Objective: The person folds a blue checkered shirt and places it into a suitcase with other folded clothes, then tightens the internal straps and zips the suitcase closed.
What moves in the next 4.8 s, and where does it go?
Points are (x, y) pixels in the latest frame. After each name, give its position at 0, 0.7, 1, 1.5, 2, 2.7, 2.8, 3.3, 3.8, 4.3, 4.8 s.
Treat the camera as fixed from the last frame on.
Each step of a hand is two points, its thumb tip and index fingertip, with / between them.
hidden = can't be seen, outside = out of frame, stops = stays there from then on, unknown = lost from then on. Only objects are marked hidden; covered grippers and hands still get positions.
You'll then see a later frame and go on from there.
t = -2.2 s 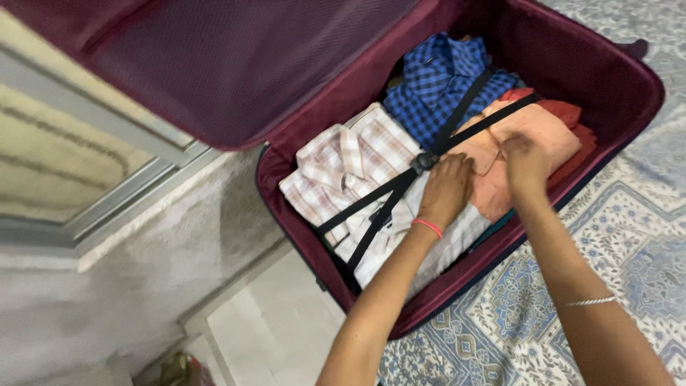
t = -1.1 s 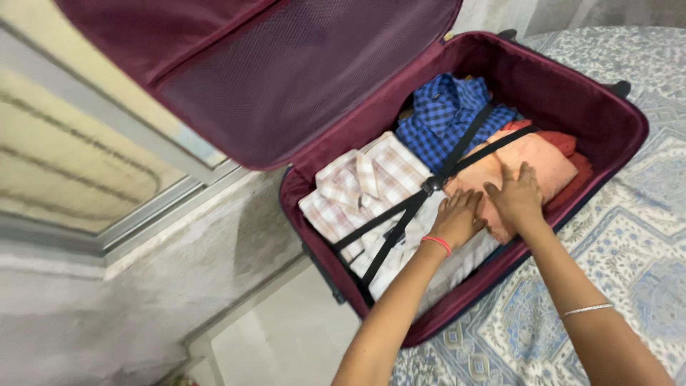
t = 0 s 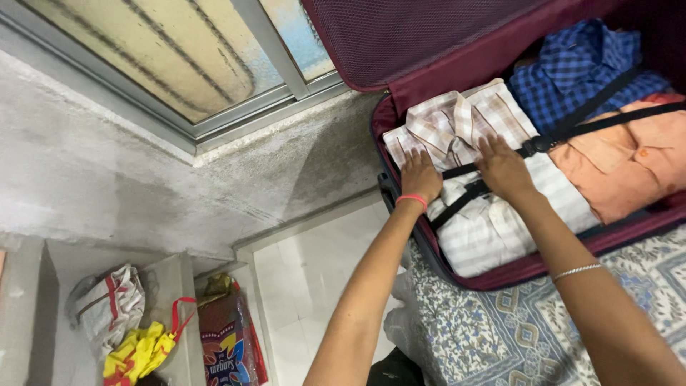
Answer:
left hand: (440, 173)/(423, 149) (422, 137)/(395, 137) (427, 158)/(423, 149) (433, 191)/(437, 193) (432, 193)/(434, 196) (424, 185)/(418, 184) (434, 181)/(432, 180) (460, 199)/(462, 177) (487, 216)/(485, 186) (484, 221)/(488, 209) (498, 179)/(499, 161)
right hand: (477, 161)/(481, 139) (464, 123)/(470, 103) (466, 154)/(466, 148) (469, 168)/(469, 167) (466, 163)/(463, 159) (479, 166)/(469, 164) (478, 166)/(468, 162) (486, 186)/(477, 169) (497, 207)/(506, 183) (509, 212)/(511, 204) (531, 181)/(531, 172)

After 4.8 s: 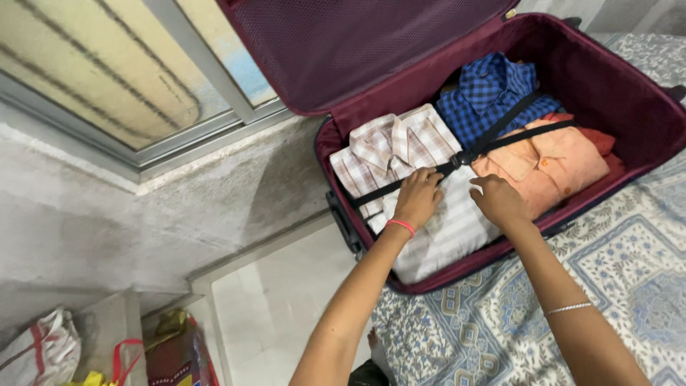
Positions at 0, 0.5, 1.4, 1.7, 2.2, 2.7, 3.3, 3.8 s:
left hand: (441, 192)/(441, 175) (479, 129)/(471, 102) (479, 112)/(477, 87) (520, 95)/(529, 74) (524, 95)/(520, 88) (540, 85)/(541, 73) (516, 135)/(521, 109) (506, 201)/(513, 172)
right hand: (472, 192)/(472, 184) (489, 144)/(500, 119) (478, 131)/(481, 110) (513, 102)/(541, 85) (531, 103)/(538, 99) (549, 113)/(564, 106) (551, 141)/(583, 135) (514, 167)/(542, 147)

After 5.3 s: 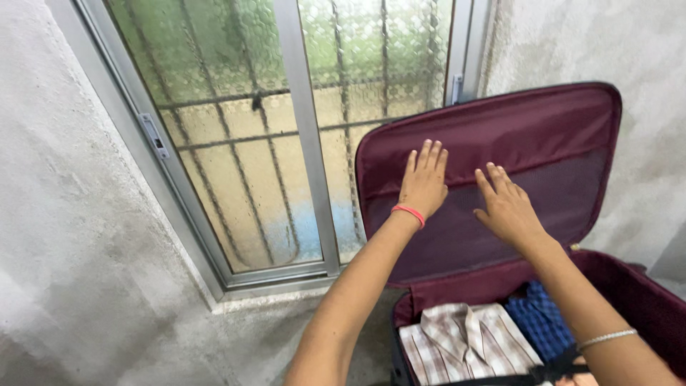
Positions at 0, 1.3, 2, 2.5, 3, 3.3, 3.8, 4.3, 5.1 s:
navy suitcase lid with maroon lining: (488, 180) (511, 177) (567, 225) (595, 268) (595, 300) (591, 319) (589, 362) (590, 367) (554, 359)
left hand: (441, 183)/(444, 149) (445, 200)/(436, 152) (505, 332)/(512, 269) (500, 367)/(524, 320) outside outside outside outside outside
right hand: (477, 213)/(481, 169) (465, 185)/(459, 147) (553, 321)/(548, 266) (559, 384)/(574, 327) (617, 378)/(582, 358) outside outside outside outside

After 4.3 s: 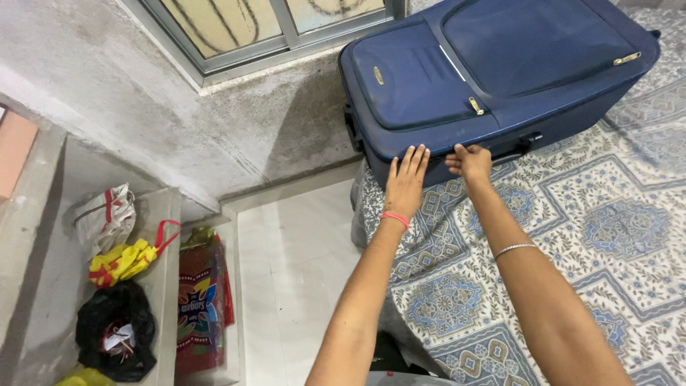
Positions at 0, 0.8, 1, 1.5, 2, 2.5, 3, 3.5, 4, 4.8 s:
navy suitcase lid with maroon lining: (493, 64) (459, 60) stops
brass main zipper pull: hidden hidden hidden hidden hidden (368, 49) (374, 50) (372, 53) (365, 61) (355, 62)
left hand: (415, 180)/(427, 149) (415, 146)/(415, 119) (398, 115)/(396, 92) (369, 56)/(367, 40) (357, 56)/(367, 42) (364, 48)/(371, 47) (372, 49)/(373, 52) (369, 51)/(370, 54) (362, 58)/(363, 61) (350, 62)/(350, 66)
right hand: (456, 146)/(454, 151) (435, 102)/(436, 102) (424, 79)/(425, 82) (392, 38)/(391, 38) (373, 42)/(372, 36) (371, 40)/(370, 36) (372, 39)/(374, 42) (376, 39)/(376, 45) (369, 52)/(373, 52) (351, 71)/(358, 51)

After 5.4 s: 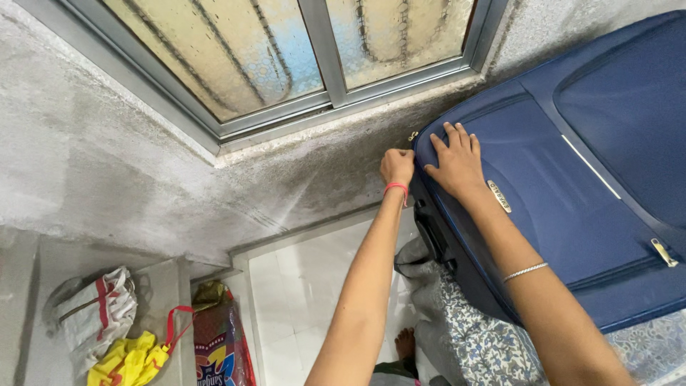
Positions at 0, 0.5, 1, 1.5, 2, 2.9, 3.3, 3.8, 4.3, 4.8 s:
navy suitcase lid with maroon lining: (592, 169) (592, 169) (582, 158) (579, 162) (587, 161) (584, 158) (587, 152) stops
brass main zipper pull: (413, 136) (413, 136) (413, 136) (413, 136) (413, 134) (408, 159) (400, 151) (395, 147) (401, 158) (418, 184)
left hand: (411, 151)/(410, 156) (411, 144)/(418, 148) (408, 146)/(409, 148) (411, 149)/(406, 141) (413, 130)/(411, 129) (405, 155)/(406, 158) (398, 153)/(395, 153) (394, 148)/(389, 150) (400, 156)/(395, 161) (419, 182)/(415, 187)
right hand: (427, 169)/(433, 135) (419, 167)/(420, 125) (432, 141)/(433, 131) (427, 128)/(434, 127) (430, 135)/(437, 133) (425, 133)/(429, 127) (426, 190)/(422, 161) (428, 182)/(421, 155) (431, 176)/(424, 150) (447, 161)/(447, 136)

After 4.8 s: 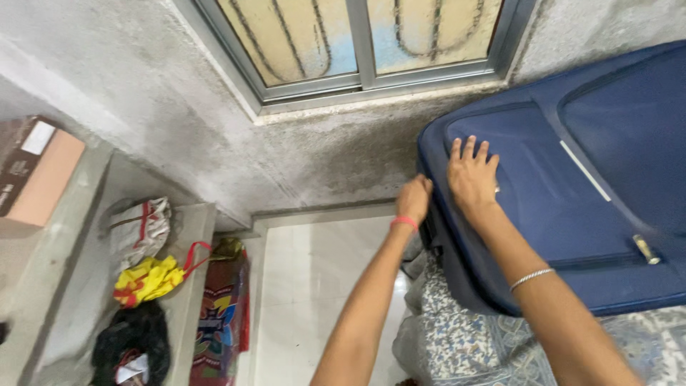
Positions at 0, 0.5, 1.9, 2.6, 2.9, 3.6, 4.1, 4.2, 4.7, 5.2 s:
brass main zipper pull: (428, 181) (427, 210) (441, 263) (459, 298) (472, 305) (491, 328) (489, 331) (485, 325) (482, 307) hidden
left hand: (428, 178)/(425, 184) (433, 211)/(428, 215) (447, 265)/(447, 270) (463, 298)/(459, 303) (472, 303)/(480, 313) (537, 315)/(531, 273) (537, 290)/(537, 267) (533, 287)/(536, 267) (563, 304)/(559, 253) (529, 317)/(582, 308)
right hand: (457, 162)/(461, 138) (445, 201)/(445, 171) (478, 265)/(461, 242) (474, 255)/(452, 236) (495, 294)/(491, 282) (497, 316)/(484, 318) (493, 324)/(486, 330) (490, 320)/(485, 325) (489, 308)/(484, 317) (487, 309)/(479, 307)

